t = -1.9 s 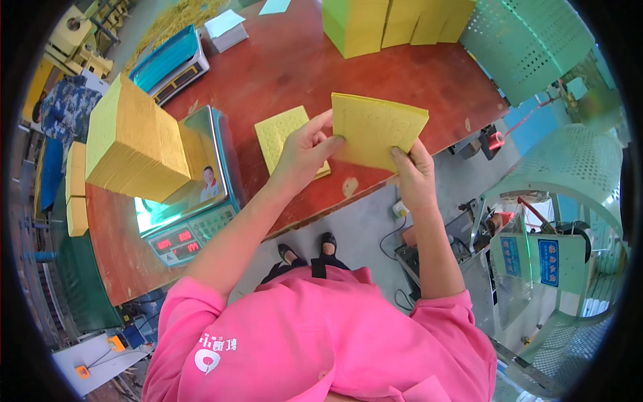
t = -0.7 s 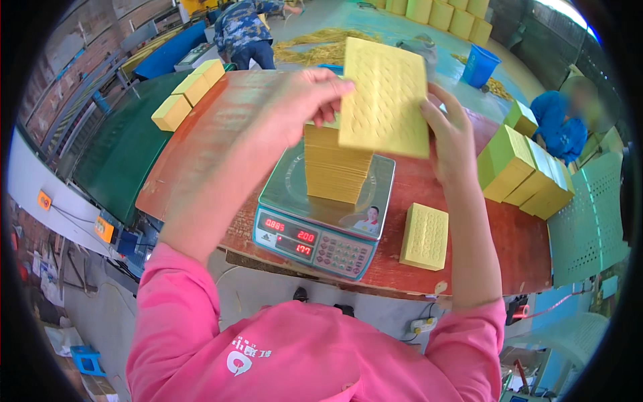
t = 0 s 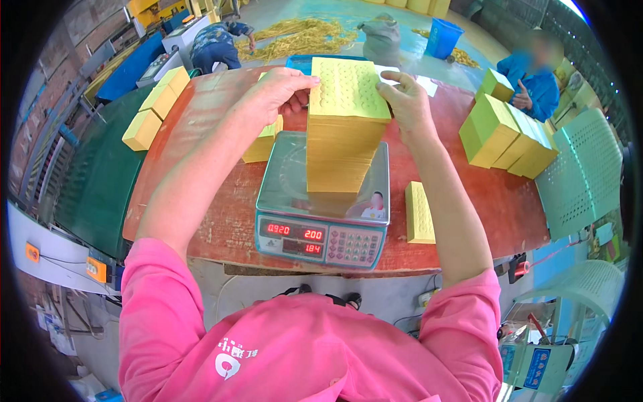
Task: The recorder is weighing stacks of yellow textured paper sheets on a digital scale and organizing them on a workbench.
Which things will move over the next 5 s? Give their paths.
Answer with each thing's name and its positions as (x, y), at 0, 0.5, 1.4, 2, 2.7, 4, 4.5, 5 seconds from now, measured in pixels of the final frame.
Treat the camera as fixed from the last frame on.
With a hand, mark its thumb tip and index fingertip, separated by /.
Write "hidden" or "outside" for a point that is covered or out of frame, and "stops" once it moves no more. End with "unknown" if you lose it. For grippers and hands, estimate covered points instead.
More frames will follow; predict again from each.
thin bundle of yellow sheets: (348, 88) (334, 88) (347, 74) (469, 158) (431, 210) stops
left hand: (318, 80)/(312, 91) (303, 83)/(299, 90) (329, 53)/(317, 63) (454, 130)/(444, 141) (416, 213)/(409, 208) (267, 144)/(278, 120) (255, 148)/(263, 124) (271, 90)/(270, 88)
right hand: (378, 85)/(381, 75) (382, 91)/(378, 84) (405, 99)/(397, 89) (495, 160)/(490, 152) (451, 215)/(452, 207) (373, 284)/(370, 276) (399, 277)/(397, 271) (418, 273)/(417, 267)

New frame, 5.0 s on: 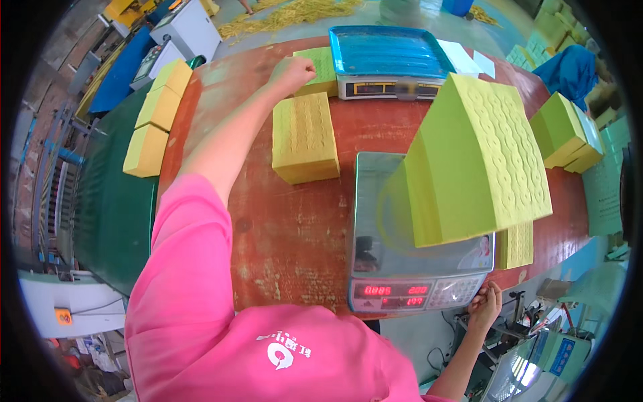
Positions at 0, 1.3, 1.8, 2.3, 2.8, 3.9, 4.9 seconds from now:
thin bundle of yellow sheets: (318, 66) (341, 288) (370, 316) (508, 112) (474, 104) (462, 105) (485, 116)
left hand: (314, 77)/(310, 73) (330, 328)/(339, 324) (331, 330)/(333, 323) (494, 99)/(492, 114) (449, 93)/(447, 110) (426, 90)/(412, 106) (441, 103)/(438, 128)
right hand: (492, 288)/(490, 282) (373, 286)/(345, 280) (397, 326)/(386, 296) (555, 121)/(543, 124) (514, 106)/(515, 112) (522, 141)/(513, 142) (532, 157)/(525, 135)

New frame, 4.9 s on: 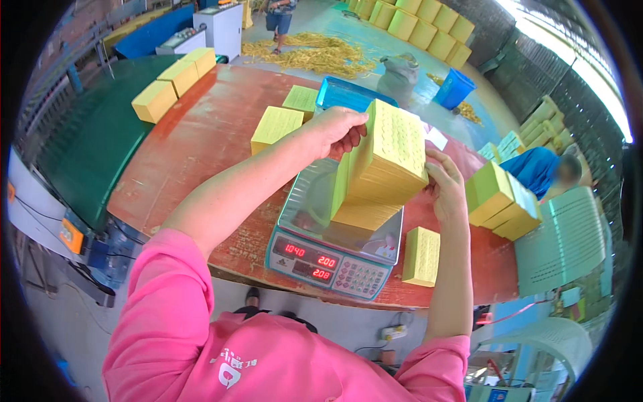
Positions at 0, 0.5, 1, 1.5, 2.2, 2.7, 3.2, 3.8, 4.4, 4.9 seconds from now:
yellow textured paper sheet: hidden hidden hidden hidden hidden hidden hidden hidden (456, 171) (425, 262)
left hand: (367, 119)/(361, 133) (352, 128)/(351, 137) (387, 110)/(399, 113) (394, 103)/(400, 101) (214, 146)/(220, 146) (202, 245)/(204, 242) (278, 173)/(286, 168) (389, 157)/(390, 147) (412, 184)/(419, 182) (422, 296)/(429, 287)
right hand: (429, 165)/(427, 154) (385, 154)/(403, 126) (388, 162)/(399, 142) (385, 163)/(399, 143) (451, 261)/(451, 248) (435, 261)/(430, 253) (436, 263)/(430, 256) (416, 266)/(412, 260) (437, 265)/(424, 253) (448, 272)/(435, 266)

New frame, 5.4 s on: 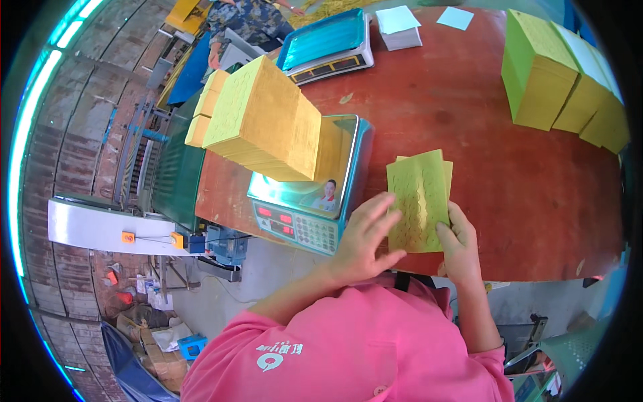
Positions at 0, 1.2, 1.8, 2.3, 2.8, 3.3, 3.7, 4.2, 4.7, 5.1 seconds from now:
tall stack of yellow paper: (263, 121) (263, 121) (263, 121) (261, 122) (269, 121) (317, 115) (393, 80) (473, 63) (490, 67) (483, 70)
yellow textured paper sheet: (417, 201) (235, 187) (245, 192) stops
left hand: (401, 249)/(401, 214) (242, 194)/(248, 189) (212, 111)/(235, 95) (221, 100)/(239, 93) (236, 98)/(254, 100) (272, 90)/(293, 93) (332, 45)/(366, 58) (464, 36)/(479, 54) (485, 56)/(451, 28) (246, 193)/(233, 182)
right hand: (441, 227)/(433, 205) (270, 213)/(268, 198) (268, 149)/(285, 111) (328, 142)/(334, 116) (358, 165)/(360, 152) (369, 161)/(365, 156) (447, 135)/(442, 127) (511, 105)/(505, 108) (519, 157)/(519, 141) (360, 186)/(350, 171)

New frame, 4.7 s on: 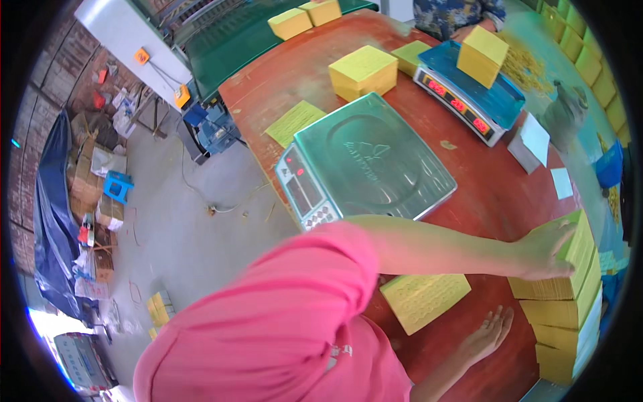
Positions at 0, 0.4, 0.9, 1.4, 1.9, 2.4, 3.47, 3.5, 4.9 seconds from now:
yellow textured paper sheet: (293, 123) (293, 123) (278, 148) (244, 109) (400, 28) (420, 53) stops
medium stack of yellow paper: (289, 23) (289, 23) (289, 23) (289, 23) (289, 23) (289, 23) (318, 50) (318, 55) (260, 116)
left hand: (565, 269)/(572, 224) (290, 124)/(287, 103) (253, 153)/(250, 149) (225, 116)/(233, 113) (393, 34)/(401, 31) (375, 30)/(375, 28) (310, 43)/(317, 46) (316, 50)/(323, 52) (258, 110)/(275, 110)
right hand: (503, 321)/(512, 310) (423, 263)/(428, 243) (262, 199)/(263, 197) (254, 193)/(257, 185) (253, 172)/(258, 167) (271, 171)/(277, 171) (270, 177)/(275, 177) (270, 178)/(276, 178) (241, 147)/(253, 127)

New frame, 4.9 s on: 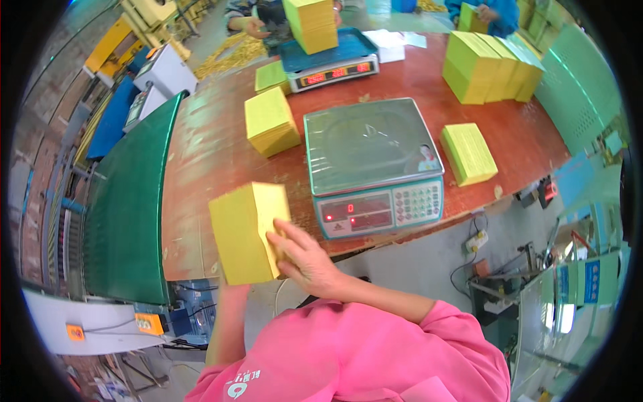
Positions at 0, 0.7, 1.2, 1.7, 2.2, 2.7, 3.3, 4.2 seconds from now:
medium stack of yellow paper: (251, 232) (363, 134) (358, 137) (364, 133) stops
medium stack of yellow paper: (271, 122) (271, 122) (264, 130) (228, 232) (221, 255) (254, 274) (224, 228) (251, 246)
left hand: (236, 237)/(243, 223) (297, 141)/(304, 149) (283, 135)/(271, 107) (232, 263)/(239, 230) (201, 247)/(192, 223) (229, 257)/(220, 241) (218, 230)/(229, 215) (229, 251)/(240, 238)
right hand: (281, 265)/(272, 236) (368, 139)/(363, 115) (368, 149)/(360, 121) (282, 283)/(279, 274) (283, 275)/(280, 278) (287, 298)/(269, 275) (267, 255)/(248, 218) (279, 255)/(263, 255)

